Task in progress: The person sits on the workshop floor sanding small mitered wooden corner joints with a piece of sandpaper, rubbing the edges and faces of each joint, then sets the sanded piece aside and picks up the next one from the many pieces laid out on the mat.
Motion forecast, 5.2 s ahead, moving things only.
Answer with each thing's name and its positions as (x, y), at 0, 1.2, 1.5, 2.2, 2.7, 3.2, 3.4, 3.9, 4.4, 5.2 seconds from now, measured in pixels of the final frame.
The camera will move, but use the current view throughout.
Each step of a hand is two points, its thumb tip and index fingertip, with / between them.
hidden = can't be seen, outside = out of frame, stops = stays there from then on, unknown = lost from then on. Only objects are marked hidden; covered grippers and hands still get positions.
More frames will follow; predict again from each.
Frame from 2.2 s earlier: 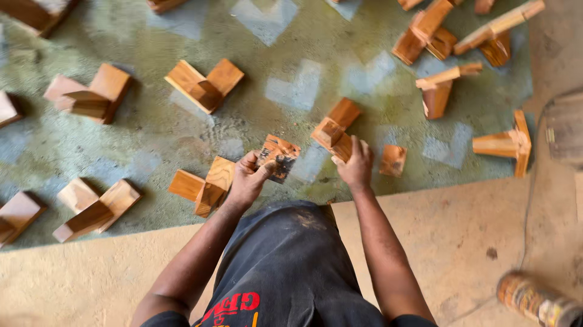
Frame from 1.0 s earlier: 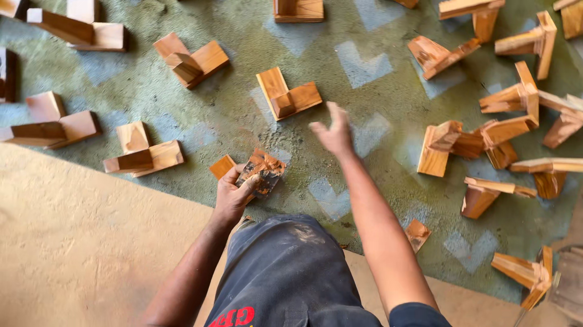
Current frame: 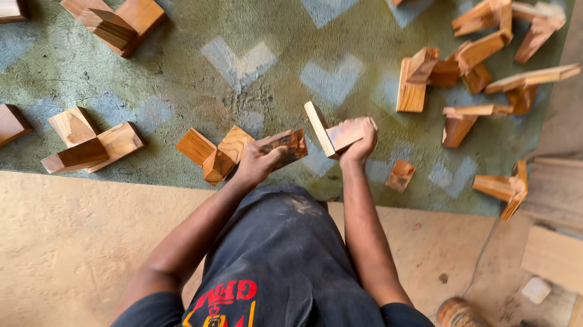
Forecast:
putty-smeared metal scraper: (284, 148) (310, 128) (309, 140) (314, 141) (297, 128) (286, 127) (292, 123) (297, 134) (303, 123) (308, 144)
wooden corner joint with leg: (333, 134) (334, 123) (334, 123) (334, 122) (332, 123) (322, 124) (327, 123) (328, 125) (329, 124) (339, 118)
left hand: (283, 150)/(288, 138) (310, 132)/(318, 121) (312, 141)/(317, 138) (319, 144)/(325, 136) (301, 130)/(310, 124) (287, 132)/(294, 116) (291, 141)/(302, 117) (297, 137)/(304, 121) (308, 127)/(311, 114) (306, 152)/(316, 134)
right hand: (369, 120)/(360, 120) (364, 101)/(356, 103) (363, 102)/(357, 105) (363, 103)/(354, 105) (360, 100)/(353, 104) (332, 92)/(335, 91) (342, 91)/(342, 92) (343, 94)/(343, 95) (345, 96)/(345, 95) (364, 93)/(365, 95)

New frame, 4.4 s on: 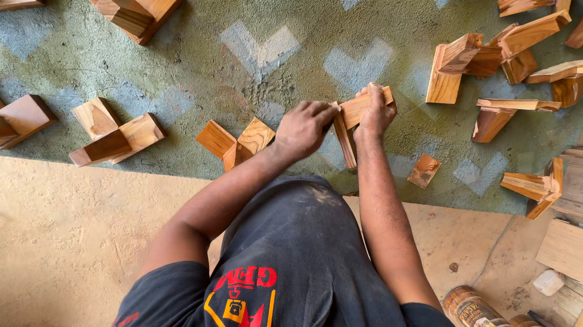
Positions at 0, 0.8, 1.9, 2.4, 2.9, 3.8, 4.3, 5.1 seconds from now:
putty-smeared metal scraper: (328, 118) (332, 141) (332, 156) (314, 160) (284, 126) (344, 146) (342, 151) (379, 97)
wooden corner joint with leg: (353, 118) (364, 110) (359, 108) (358, 115) (349, 112) (351, 114) (351, 114) (343, 120)
left hand: (333, 123)/(336, 108) (330, 150)/(341, 132) (325, 169)/(340, 149) (312, 169)/(325, 160) (286, 127)/(290, 121) (336, 155)/(334, 112) (331, 162)/(338, 127) (337, 107)/(327, 118)
right hand: (373, 88)/(372, 87) (393, 85)/(393, 87) (391, 84)/(387, 87) (381, 86)/(381, 88) (345, 139)/(350, 114) (356, 148)/(347, 146) (353, 143)/(345, 145) (393, 101)/(382, 110)

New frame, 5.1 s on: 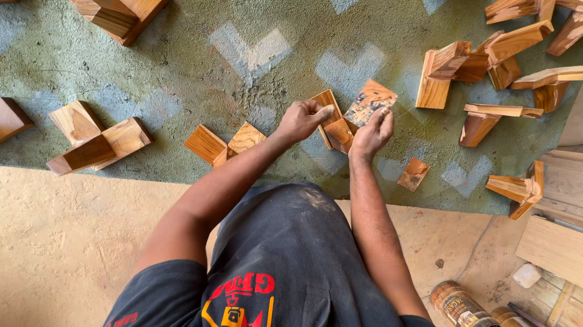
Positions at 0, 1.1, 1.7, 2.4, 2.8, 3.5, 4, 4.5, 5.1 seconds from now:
putty-smeared metal scraper: (371, 103) (370, 104) (351, 118) (339, 99) (339, 100) (327, 113) (362, 95) (357, 94) (356, 95)
wooden corner joint with leg: (335, 125) (334, 124) (330, 122) (323, 117) (322, 116) (317, 117) (329, 137) stops
left hand: (330, 112)/(319, 123) (314, 134)/(328, 125) (310, 138)/(316, 117) (309, 132)/(314, 110) (310, 138)/(313, 115) (298, 157)/(314, 142) (305, 139)/(311, 115) (324, 122)/(331, 102) (325, 123)/(330, 109)
right hand: (385, 107)/(374, 115) (384, 108)/(371, 114) (365, 113)/(357, 112) (355, 101)/(350, 97) (355, 99)/(344, 99) (338, 99)/(339, 114) (378, 100)/(377, 93) stops

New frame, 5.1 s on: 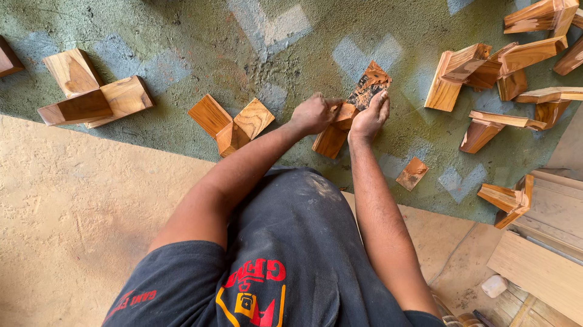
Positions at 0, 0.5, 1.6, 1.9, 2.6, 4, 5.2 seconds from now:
putty-smeared metal scraper: (370, 85) (371, 86) (369, 87) (357, 95) (384, 77) (383, 78) (400, 89)
wooden corner joint with leg: (335, 128) (337, 127) (337, 126) (337, 127) (343, 115) (340, 115) (352, 104)
left hand: (335, 110)/(341, 97) (324, 125)/(335, 112) (317, 128)/(330, 115) (311, 132)/(322, 129) (340, 113)/(341, 93) (329, 126)/(335, 107) (343, 107)/(352, 100)
right hand: (389, 90)/(389, 84) (389, 91)/(387, 85) (387, 91)/(386, 87) (377, 84)/(367, 86) (401, 80)/(387, 90) (399, 83)/(384, 96) (410, 99)/(400, 95)

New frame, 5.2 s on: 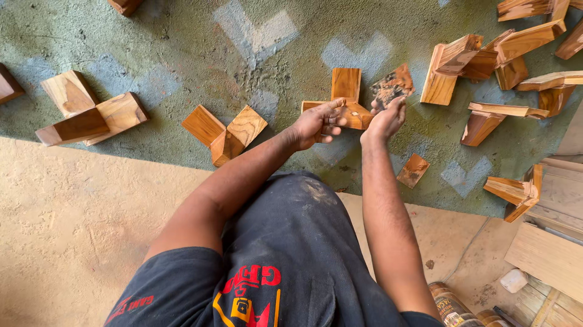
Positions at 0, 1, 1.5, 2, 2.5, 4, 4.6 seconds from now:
putty-smeared metal scraper: (393, 86) (388, 91) (388, 90) (388, 90) (386, 90) (384, 116) (382, 116)
left hand: (336, 109)/(344, 100) (346, 132)/(354, 110) (345, 138)/(346, 105) (343, 134)/(343, 103) (352, 157)/(366, 121) (338, 137)/(352, 115) (338, 142)/(352, 130)
right hand: (403, 96)/(393, 92) (400, 103)/(398, 101) (401, 102)/(398, 98) (400, 100)/(398, 98) (396, 98)/(392, 95) (395, 127)/(391, 122) (394, 125)/(392, 120)

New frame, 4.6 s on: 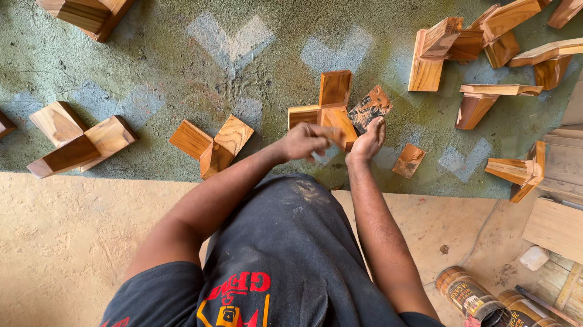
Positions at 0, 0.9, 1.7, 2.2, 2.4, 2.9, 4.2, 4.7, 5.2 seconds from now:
putty-smeared metal scraper: (370, 109) (367, 86) (331, 187) (334, 201) (331, 179) (317, 161) (299, 164) stops
wooden corner joint with leg: (212, 147) (212, 147) (212, 147) (212, 147) (212, 147) (212, 147) (218, 123) (211, 126) (220, 130)
left hand: (326, 141)/(339, 128) (306, 160)/(315, 139) (325, 200)/(334, 166) (315, 217)/(315, 196) (285, 210)/(281, 204) (234, 202)/(240, 200) (214, 145)/(213, 116) (217, 172)/(221, 145) (204, 166)/(211, 149)
right hand: (383, 117)/(381, 112) (381, 90)/(369, 87) (345, 174)/(338, 173) (341, 181)/(332, 187) (342, 167)/(333, 166) (326, 151)/(340, 146) (224, 150)/(223, 123) (224, 149)/(224, 119) (227, 146)/(231, 113)

